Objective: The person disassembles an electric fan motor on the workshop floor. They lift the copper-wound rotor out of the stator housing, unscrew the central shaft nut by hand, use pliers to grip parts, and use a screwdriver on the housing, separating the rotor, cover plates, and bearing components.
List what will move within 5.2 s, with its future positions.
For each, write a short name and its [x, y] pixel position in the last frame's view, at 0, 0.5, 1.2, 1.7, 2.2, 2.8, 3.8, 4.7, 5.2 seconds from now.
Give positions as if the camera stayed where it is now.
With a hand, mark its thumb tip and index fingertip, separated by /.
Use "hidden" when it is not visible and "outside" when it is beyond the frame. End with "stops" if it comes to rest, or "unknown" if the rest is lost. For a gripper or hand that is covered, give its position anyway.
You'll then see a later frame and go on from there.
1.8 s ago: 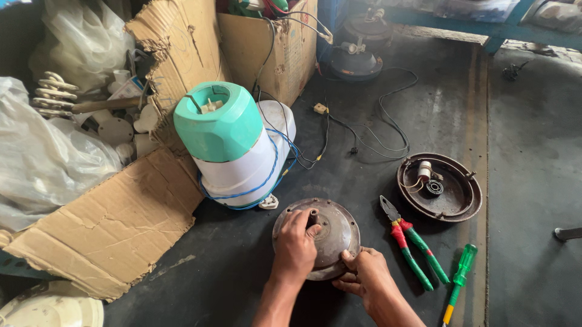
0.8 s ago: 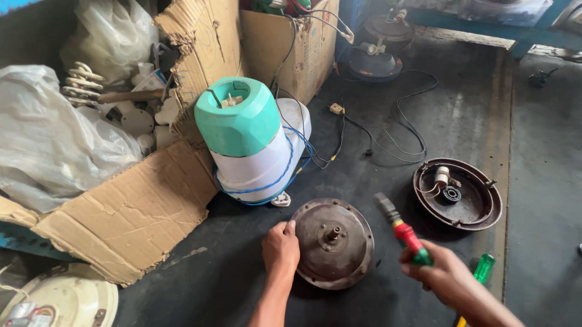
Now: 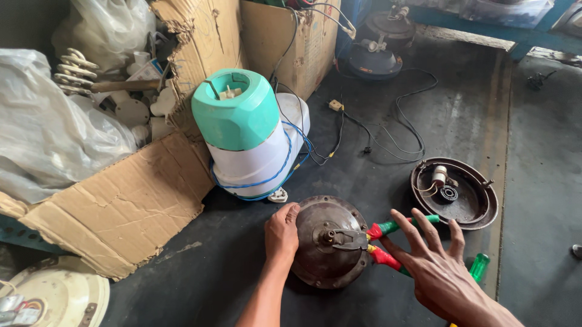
dark brown round fan motor housing: [326, 242] [328, 243] [328, 243] [327, 241] [327, 242] [330, 242] [328, 240] [331, 234] [331, 230]
pliers with red and green handles: [382, 243] [374, 239] [378, 242] [379, 234] [372, 231] [373, 227] [394, 242] [445, 261] [445, 261]
green and yellow screwdriver: [475, 277] [475, 277] [475, 277] [475, 277] [475, 277] [475, 277] [475, 277] [475, 277] [385, 317]
left hand: [296, 204]/[294, 205] [298, 204]/[296, 206] [297, 204]/[295, 206] [291, 209]/[288, 222] [297, 204]/[291, 216] [299, 205]/[294, 213] [303, 218]/[303, 205] [345, 227]/[345, 215] [333, 213]/[340, 210]
right hand: [430, 272]/[375, 233] [423, 261]/[370, 229] [422, 258]/[372, 231] [425, 255]/[372, 226] [419, 245]/[365, 228] [421, 236]/[369, 227] [433, 266]/[399, 238] outside/[481, 293] outside/[406, 296]

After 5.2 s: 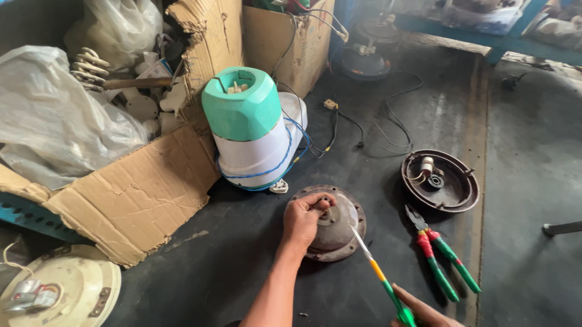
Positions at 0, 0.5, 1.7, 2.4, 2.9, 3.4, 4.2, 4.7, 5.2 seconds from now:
green and yellow screwdriver: [381, 275] [362, 254] [353, 253] [356, 256] [353, 253] [356, 249] [356, 248] [368, 251] [362, 249]
right hand: [396, 321]/[398, 285] [371, 293]/[372, 258] [360, 297]/[364, 260] [368, 298]/[368, 264] [362, 294]/[362, 260] [382, 296]/[370, 266] [369, 282]/[373, 255] [386, 292]/[387, 266] [379, 292]/[379, 262]

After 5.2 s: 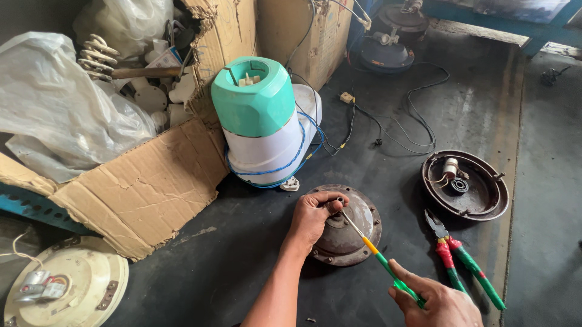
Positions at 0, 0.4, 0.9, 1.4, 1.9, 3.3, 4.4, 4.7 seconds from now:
right hand: [391, 295]/[393, 264] [392, 294]/[395, 266] [392, 295]/[393, 264] [389, 293]/[387, 260] [393, 290]/[392, 255] [406, 294]/[390, 258] stops

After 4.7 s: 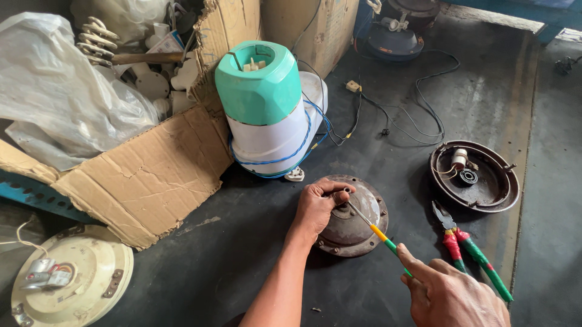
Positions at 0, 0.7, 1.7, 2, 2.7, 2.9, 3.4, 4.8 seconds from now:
dark brown round fan motor housing: [347, 215] [348, 216] [343, 216] [337, 218] [342, 225] [357, 235] [361, 258] [353, 256]
green and yellow screwdriver: [386, 240] [382, 239] [571, 308] stops
copper-wound rotor with shaft: hidden hidden hidden hidden hidden [354, 213] [368, 245] [406, 230]
left hand: [352, 196]/[353, 188] [353, 196]/[355, 187] [351, 201]/[353, 189] [326, 202]/[308, 184] [265, 200]/[294, 212] [271, 190]/[305, 194] [328, 201]/[341, 202] [321, 208]/[324, 215]
right hand: [410, 283]/[400, 251] [414, 284]/[391, 245] [525, 313]/[527, 296] [398, 236]/[399, 220] [402, 203]/[375, 207] [433, 185]/[423, 207] [399, 221]/[380, 216] [393, 235]/[405, 194]

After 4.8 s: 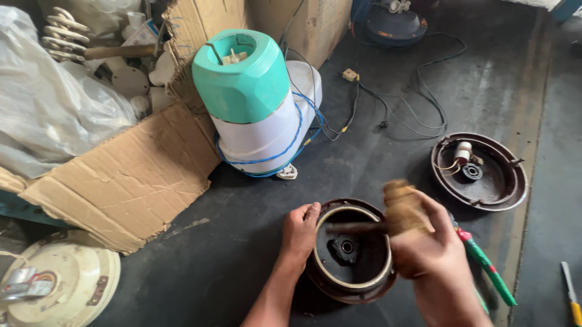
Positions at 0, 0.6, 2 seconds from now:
dark brown round fan motor housing: [351, 251] [347, 250] [311, 225]
copper-wound rotor with shaft: [405, 227] [418, 233] [412, 248]
left hand: [318, 203]/[322, 210] [316, 202]/[320, 215] [275, 189]/[278, 200]
right hand: [390, 233]/[405, 188] [470, 223]/[406, 200] [452, 235]/[415, 223]

